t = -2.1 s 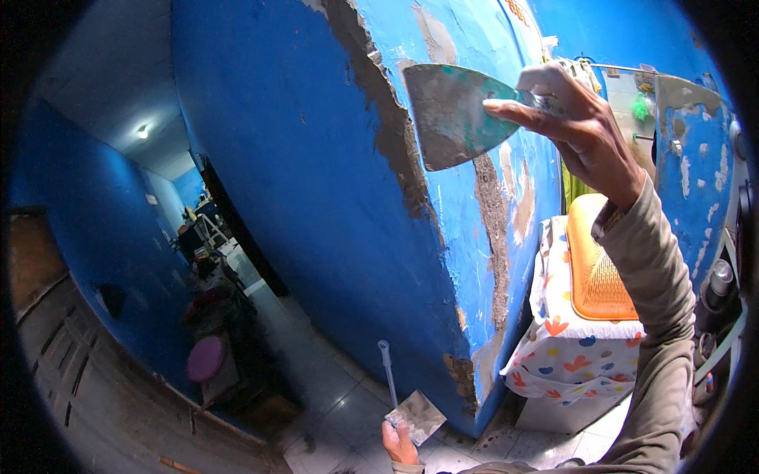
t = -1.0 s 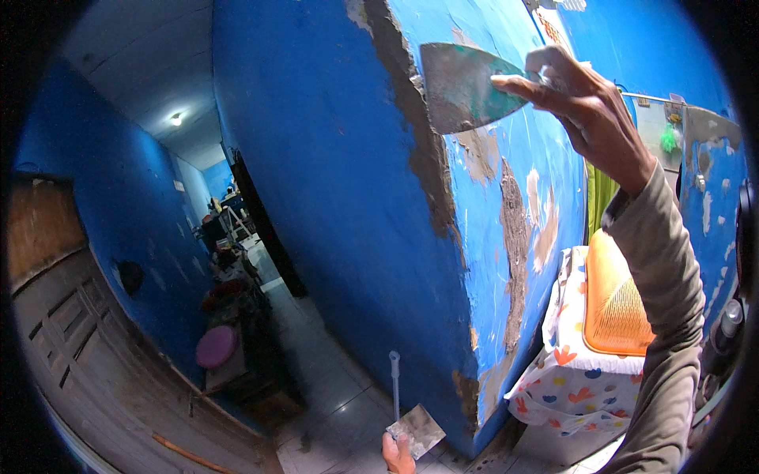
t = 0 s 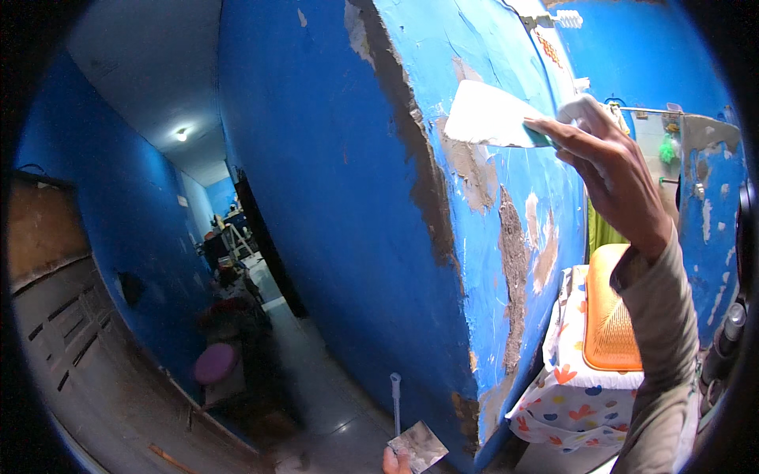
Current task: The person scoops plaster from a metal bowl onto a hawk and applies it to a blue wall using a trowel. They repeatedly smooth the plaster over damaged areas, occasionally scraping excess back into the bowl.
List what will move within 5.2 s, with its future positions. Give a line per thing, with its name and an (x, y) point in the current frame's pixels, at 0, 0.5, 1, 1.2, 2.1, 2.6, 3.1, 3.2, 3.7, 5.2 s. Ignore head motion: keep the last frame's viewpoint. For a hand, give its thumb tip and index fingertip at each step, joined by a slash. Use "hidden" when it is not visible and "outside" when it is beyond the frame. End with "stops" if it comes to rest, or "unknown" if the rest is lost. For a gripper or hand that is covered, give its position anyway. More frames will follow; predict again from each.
green-stained putty knife with handle: (517, 123) (553, 239) (489, 130) (492, 81) (505, 129) (421, 103) (455, 63) (450, 61) (448, 43) (398, 51)
square metal plaster plate (hawk): (419, 447) (423, 464) outside outside (408, 472) (400, 465) (415, 457) (414, 458) (413, 454) (424, 453)
left hand: (404, 446)/(403, 437) (409, 469)/(404, 460) outside outside (410, 456)/(407, 445) (393, 461)/(397, 453) (396, 455)/(402, 445) (398, 455)/(403, 445) (398, 453)/(402, 445) (405, 450)/(411, 445)
right hand: (567, 146)/(536, 121) (561, 286)/(566, 242) (524, 149)/(508, 131) (519, 98)/(505, 74) (568, 86)/(531, 81) (417, 136)/(404, 107) (455, 64)/(454, 68) (446, 57)/(444, 64) (471, 63)/(462, 56) (436, 129)/(432, 113)

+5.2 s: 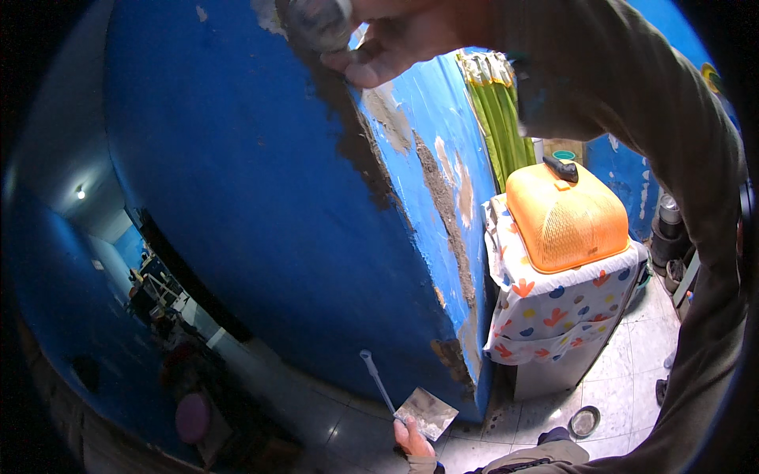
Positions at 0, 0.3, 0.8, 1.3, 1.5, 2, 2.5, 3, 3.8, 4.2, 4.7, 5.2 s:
green-stained putty knife with handle: (318, 24) (379, 37) (368, 14) (353, 25) (384, 26) (339, 47) (425, 40) (404, 39) (396, 50) (419, 32) (402, 37) (397, 17)
square metal plaster plate (hawk): (427, 415) (423, 417) (423, 414) (424, 414) (428, 408) (422, 423) (426, 421) (434, 436) (442, 435) (440, 429) (434, 418) (426, 416)
left hand: (409, 419)/(410, 414) (406, 422)/(408, 416) (406, 418)/(408, 413) (407, 418)/(407, 412) (408, 416)/(409, 411) (410, 423)/(410, 419) (413, 427)/(408, 422) (428, 445)/(416, 440) (433, 446)/(423, 443) (430, 442)/(420, 440) (419, 425)/(411, 418) (410, 422)/(408, 416)
right hand: (357, 85)/(348, 74) (381, 75)/(367, 65) (384, 62)/(364, 52) (383, 60)/(357, 51) (376, 71)/(347, 60) (368, 82)/(338, 64) (446, 69)/(427, 38) (423, 43)/(408, 29) (413, 40)/(395, 22) (435, 37)/(405, 37) (401, 41)/(387, 42) (406, 39)/(385, 39)

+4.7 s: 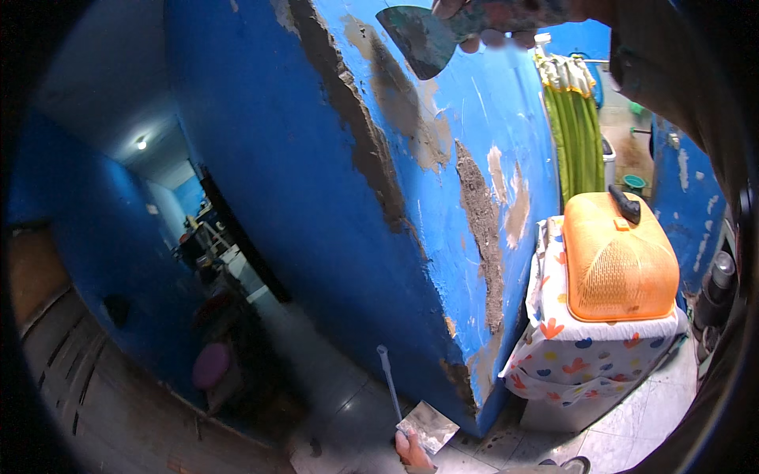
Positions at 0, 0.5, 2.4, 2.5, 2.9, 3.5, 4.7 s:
green-stained putty knife with handle: (448, 26) (436, 1) (524, 435) (519, 438) (532, 413) (545, 348) (488, 184)
square metal plaster plate (hawk): (428, 428) (421, 424) (452, 410) (457, 412) (450, 431) (425, 449) (426, 446)
left hand: (411, 430)/(408, 421) (403, 425)/(405, 419) (433, 419)/(431, 414) (441, 421)/(439, 416) (440, 438)/(441, 433) (409, 452)/(410, 448) (409, 450)/(410, 448)
right hand: (445, 31)/(432, 31) (447, 28)/(424, 28) (541, 439)/(529, 436) (537, 441)/(525, 438) (546, 425)/(529, 418) (530, 383)/(528, 349) (517, 193)/(480, 179)

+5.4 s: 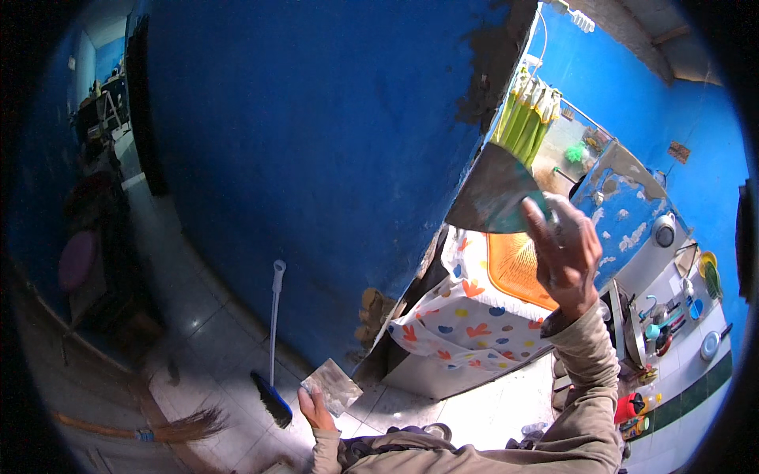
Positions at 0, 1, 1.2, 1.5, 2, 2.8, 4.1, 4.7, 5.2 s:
green-stained putty knife with handle: (512, 201) (499, 184) (486, 208) (482, 185) (516, 154) (537, 126) (480, 192) (452, 235) (401, 383)
square metal plaster plate (hawk): (332, 387) (325, 386) (325, 386) (324, 386) (315, 382) (324, 378) (322, 372) (321, 374) (318, 381)
left hand: (315, 387)/(316, 390) (307, 387)/(306, 388) (306, 387)/(307, 388) (306, 384)/(307, 385) (297, 380)/(292, 375) (311, 377)/(308, 372) (301, 371)/(304, 370) (302, 376)/(297, 369) (301, 380)/(296, 376)
right hand: (544, 226)/(530, 201) (531, 221)/(509, 180) (522, 243)/(498, 203) (521, 230)/(495, 185) (533, 180)/(528, 154) (573, 172)/(561, 122) (533, 210)/(498, 167) (491, 276)/(465, 232) (404, 396)/(410, 374)

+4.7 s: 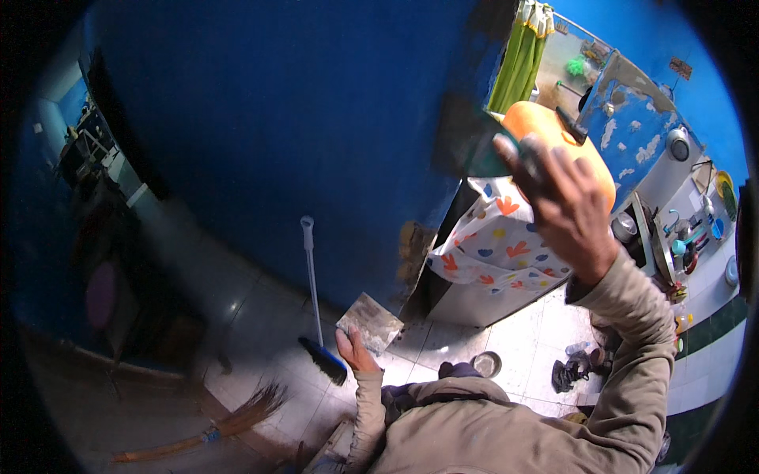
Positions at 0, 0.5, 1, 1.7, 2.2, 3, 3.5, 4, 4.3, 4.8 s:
green-stained putty knife with handle: (489, 147) (451, 317) (448, 341) (511, 351) (530, 366) (531, 372) (529, 356) (493, 344) (484, 339) (483, 324)
square metal plaster plate (hawk): (370, 324) (367, 331) (371, 336) (417, 373) (445, 376) (459, 366) (483, 371) (468, 366) (460, 360) (459, 347)
left hand: (351, 329)/(345, 324) (351, 334)/(344, 332) (356, 338)/(355, 332) (402, 373)/(391, 372) (435, 375)/(425, 375) (448, 362)/(447, 358) (471, 366)/(467, 367) (458, 357)/(455, 359) (460, 351)/(455, 350) (465, 343)/(461, 343)
right hand: (536, 187)/(504, 141) (456, 330)/(458, 306) (455, 347)/(446, 352) (516, 356)/(510, 358) (533, 369)/(531, 373) (535, 375)/(531, 379) (532, 358)/(532, 360) (497, 346)/(499, 347) (490, 340)/(492, 341) (490, 329)/(483, 324)

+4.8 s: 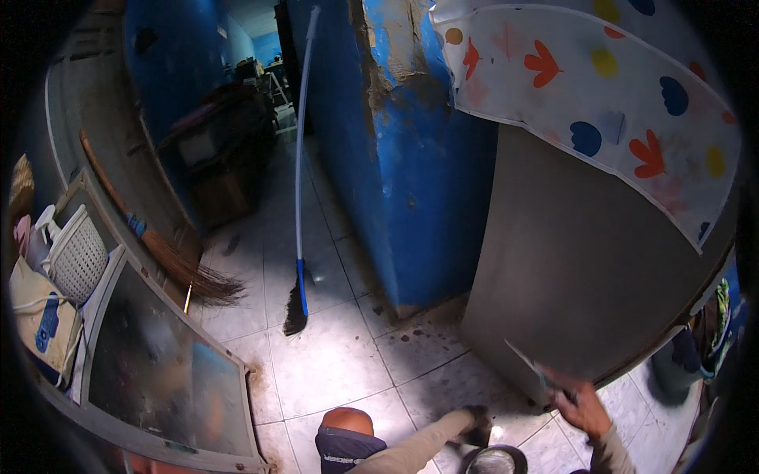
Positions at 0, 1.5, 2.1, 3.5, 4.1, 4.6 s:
green-stained putty knife with handle: (541, 374) (423, 116) (422, 141) (405, 155) (411, 76) (412, 86)
square metal plaster plate (hawk): (477, 429) (471, 412) (471, 410) (459, 409) stops
left hand: (490, 427)/(485, 426) (482, 404)/(488, 399) (485, 402)/(484, 400) (470, 405)/(472, 405) stops
right hand: (551, 397)/(542, 376) (448, 146)/(429, 116) (442, 169)/(429, 139) (436, 174)/(415, 143) (435, 63)/(420, 59) (447, 79)/(432, 73)

